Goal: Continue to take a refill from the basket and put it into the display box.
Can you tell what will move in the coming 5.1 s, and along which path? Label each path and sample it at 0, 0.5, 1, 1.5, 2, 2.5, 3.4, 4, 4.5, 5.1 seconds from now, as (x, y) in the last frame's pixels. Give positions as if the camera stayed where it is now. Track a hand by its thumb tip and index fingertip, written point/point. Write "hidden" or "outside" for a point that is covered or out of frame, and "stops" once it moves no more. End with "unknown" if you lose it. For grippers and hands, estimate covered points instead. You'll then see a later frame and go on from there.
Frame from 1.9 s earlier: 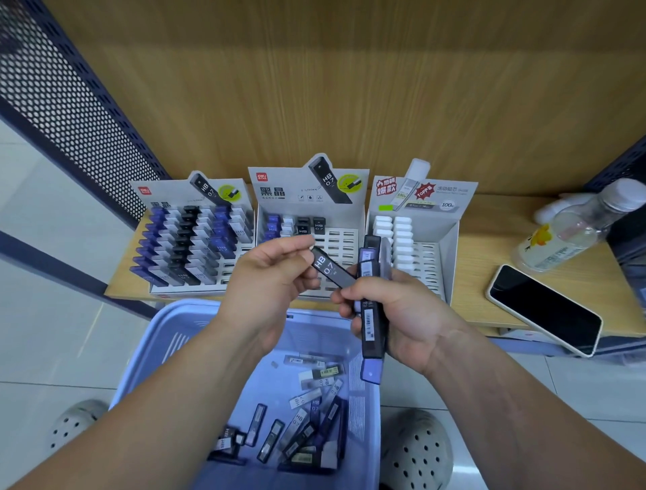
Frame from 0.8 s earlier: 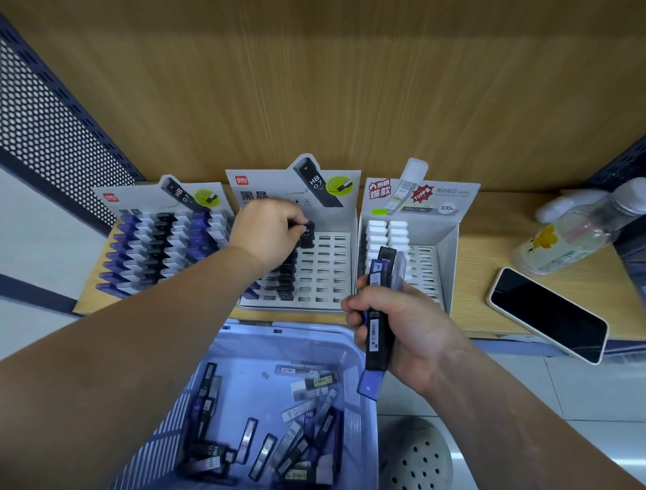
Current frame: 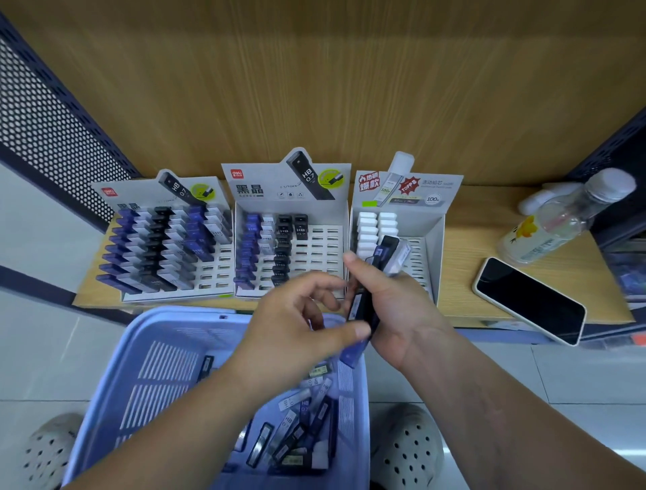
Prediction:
bunch of lead refill cases: (371, 291) (349, 307) (250, 286) (267, 265) (276, 272) (280, 273) stops
black HB refill case: hidden (309, 311) (154, 249) (183, 233) (200, 233) (207, 233) (207, 229) (208, 232) (213, 236) (206, 214)
left hand: (367, 329)/(353, 290) (297, 332)/(307, 325) (114, 241)/(122, 238) (173, 227)/(173, 219) (194, 228)/(195, 220) (198, 221)/(202, 218) (201, 219)/(206, 217) (202, 221)/(205, 224) (208, 223)/(211, 227) (192, 197)/(193, 194)
right hand: (341, 254)/(346, 269) (311, 247)/(329, 280) (227, 211)/(229, 250) (248, 204)/(249, 236) (250, 222)/(257, 246) (252, 221)/(260, 244) stops

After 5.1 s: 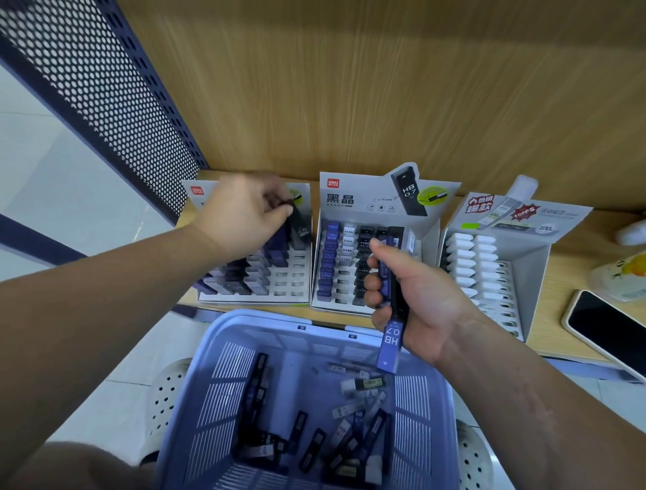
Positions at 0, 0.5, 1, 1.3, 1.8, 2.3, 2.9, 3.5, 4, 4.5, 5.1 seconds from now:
bunch of lead refill cases: (394, 298) (381, 276) (375, 289) (384, 292) (391, 292) (393, 292) (395, 293) (375, 305) (398, 315) (424, 310) (492, 321)
black HB refill case: (299, 224) (328, 270) (303, 256) (290, 234) (295, 239) (294, 243) (297, 243) hidden hidden hidden hidden
blue HB refill case: hidden (372, 248) (363, 259) (373, 260) (380, 258) (382, 258) (384, 259) (356, 276) (341, 270) (368, 306) (389, 270)
black HB refill case: hidden hidden hidden hidden hidden hidden hidden hidden hidden (419, 276) (497, 278)
pale gray HB refill case: hidden (399, 234) (389, 246) (399, 247) (406, 247) (408, 247) (411, 248) (380, 253) (408, 264) (441, 263) (517, 277)
left hand: (287, 205)/(287, 203) (306, 310)/(340, 241) (301, 240)/(308, 230) (285, 220)/(286, 217) (289, 231)/(290, 229) (289, 228)/(290, 227) (291, 233)/(295, 228) (342, 231)/(345, 241) (317, 254)/(311, 255) (366, 300)/(364, 297) (378, 254)/(385, 247)
right hand: (363, 244)/(369, 264) (347, 244)/(350, 246) (340, 257)/(348, 263) (349, 256)/(358, 265) (356, 255)/(365, 266) (358, 255)/(366, 265) (360, 256)/(367, 266) (337, 277)/(335, 282) (360, 271)/(357, 286) (388, 281)/(388, 279) (451, 278)/(458, 283)

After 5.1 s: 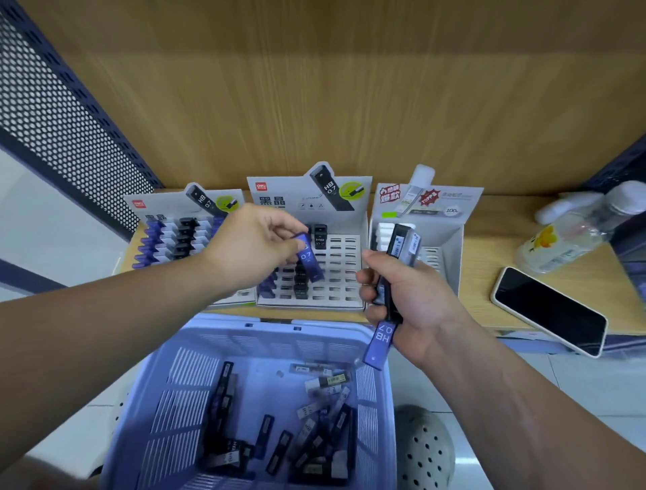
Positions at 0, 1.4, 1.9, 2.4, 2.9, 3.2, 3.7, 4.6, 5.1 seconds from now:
bunch of lead refill cases: (394, 291) (413, 298) (408, 298) (391, 304) (396, 309) (393, 306) (345, 301) (310, 301) (314, 297)
blue HB refill case: (308, 257) (337, 229) stops
black HB refill case: (394, 253) (415, 256) (410, 254) (379, 270) (337, 266) (338, 265) (283, 296) (224, 251) (230, 255)
pale gray HB refill case: (410, 250) (431, 256) (424, 256) (395, 257) (402, 253) (401, 252) (345, 250) (308, 255) (314, 254)
blue HB refill case: hidden hidden hidden hidden (392, 356) (384, 352) (343, 345) (309, 343) (314, 339)
left hand: (300, 244)/(305, 237) (334, 220)/(330, 224) (322, 226)/(324, 227) (370, 252)/(366, 270) (321, 257)/(313, 256) (313, 267)/(321, 239) (275, 310)/(286, 274) (217, 245)/(211, 238) (225, 245)/(225, 241)
right hand: (357, 256)/(363, 261) (379, 262)/(384, 267) (374, 263)/(378, 266) (357, 296)/(352, 282) (351, 277)/(350, 273) (350, 269)/(346, 271) (300, 272)/(306, 277) (268, 274)/(275, 282) (277, 277)/(282, 279)

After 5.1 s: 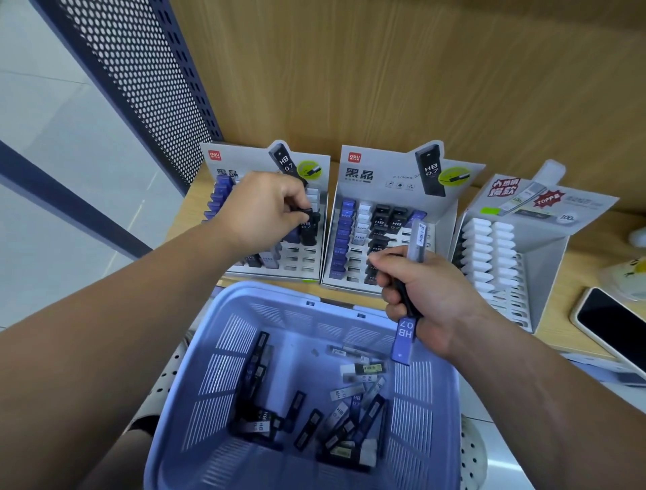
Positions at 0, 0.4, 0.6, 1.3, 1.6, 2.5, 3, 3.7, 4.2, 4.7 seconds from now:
bunch of lead refill cases: (409, 291) (415, 294) (417, 295) (417, 294) (414, 302) (479, 312) (495, 313) (489, 311) (477, 334) hidden
black HB refill case: hidden hidden hidden (415, 294) (418, 284) (437, 274) (415, 230) (404, 229) (403, 232) (402, 236)
pale gray HB refill case: (416, 243) (425, 244) (426, 246) (431, 244) (447, 246) (501, 254) (516, 260) (508, 258) (450, 274) (387, 282)
blue HB refill case: (405, 336) (409, 337) (411, 340) (411, 337) (409, 331) (473, 353) (483, 356) (477, 353) (498, 375) (445, 354)
left hand: (304, 216)/(305, 212) (306, 213)/(309, 209) (305, 217)/(308, 212) (302, 217)/(305, 222) (314, 216)/(307, 222) (403, 247)/(412, 237) (399, 217)/(405, 202) (396, 218)/(400, 214) (455, 244)/(457, 246) (382, 316)/(398, 261)
right hand: (367, 261)/(374, 265) (375, 258)/(385, 263) (376, 258)/(385, 263) (378, 255)/(391, 261) (395, 255)/(379, 257) (441, 267)/(425, 268) (467, 271)/(454, 270) (460, 269)/(447, 269) (423, 289)/(420, 299) (396, 271)/(398, 275)

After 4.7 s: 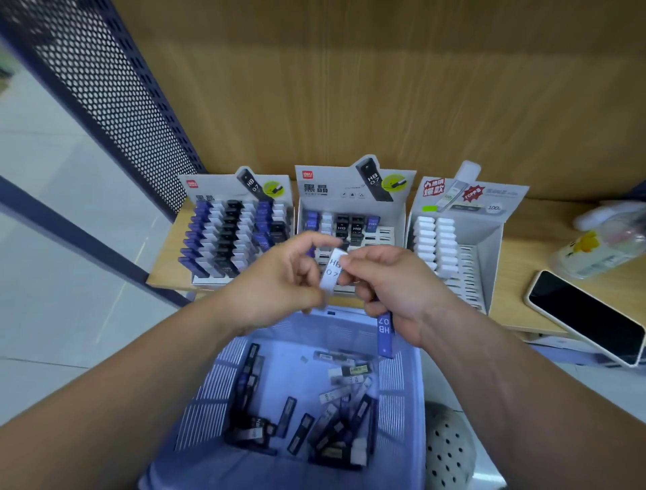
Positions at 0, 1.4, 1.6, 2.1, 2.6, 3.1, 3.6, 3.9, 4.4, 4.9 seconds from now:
pale gray HB refill case: (332, 273) (326, 245) (325, 247) hidden hidden hidden hidden hidden hidden hidden
blue HB refill case: (385, 328) (398, 317) (397, 315) (397, 276) (341, 259) (299, 261) (273, 245) (273, 244) (272, 247) (271, 250)
left hand: (329, 302)/(341, 255) (328, 234)/(329, 235) (326, 237)/(328, 239) (343, 229)/(335, 242) (315, 242)/(319, 244) (217, 244)/(216, 222) (212, 247)/(212, 216) (207, 247)/(208, 211) (211, 246)/(208, 210) (184, 258)/(181, 232)
right hand: (340, 263)/(340, 266) (378, 242)/(365, 255) (380, 241)/(366, 254) (407, 241)/(396, 217) (351, 245)/(337, 235) (296, 240)/(288, 229) (268, 232)/(262, 226) (267, 233)/(263, 228) (264, 244)/(259, 238) (274, 317)/(273, 318)

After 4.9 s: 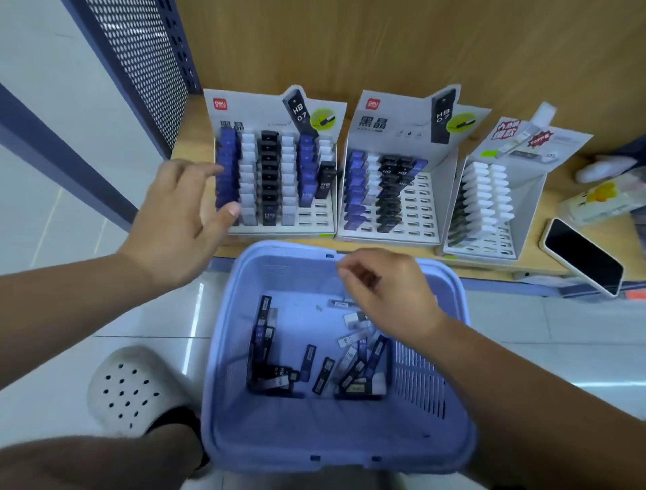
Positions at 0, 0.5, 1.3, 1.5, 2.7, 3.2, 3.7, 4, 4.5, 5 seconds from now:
blue plastic basket: (335, 356) (338, 349) (341, 342) (340, 341) (341, 345) (345, 344) (347, 342) (347, 343) (349, 341) (352, 341)
white-capped refill case with yellow label: (358, 318) (358, 318) (358, 318) (358, 318) (356, 321) (340, 375) (334, 376) (331, 374) (328, 373) hidden
pile of loose refill cases: (353, 364) (349, 367) (291, 343) (291, 343) (291, 343) (289, 334) stops
left hand: (239, 202)/(218, 169) (248, 355)/(236, 315) (228, 352)/(235, 315) (229, 351)/(237, 312) (233, 353)/(244, 313) (236, 351)/(245, 312) (228, 350)/(242, 312) (230, 351)/(241, 311) (236, 347)/(244, 313) (228, 349)/(241, 312)
right hand: (345, 269)/(340, 270) (360, 371)/(370, 379) (334, 347)/(335, 341) (364, 362)/(368, 371) (361, 324)/(369, 302) (309, 325)/(339, 324) (333, 328)/(339, 351) (329, 391)/(340, 370) (322, 375)/(328, 370) (299, 356)/(332, 333)

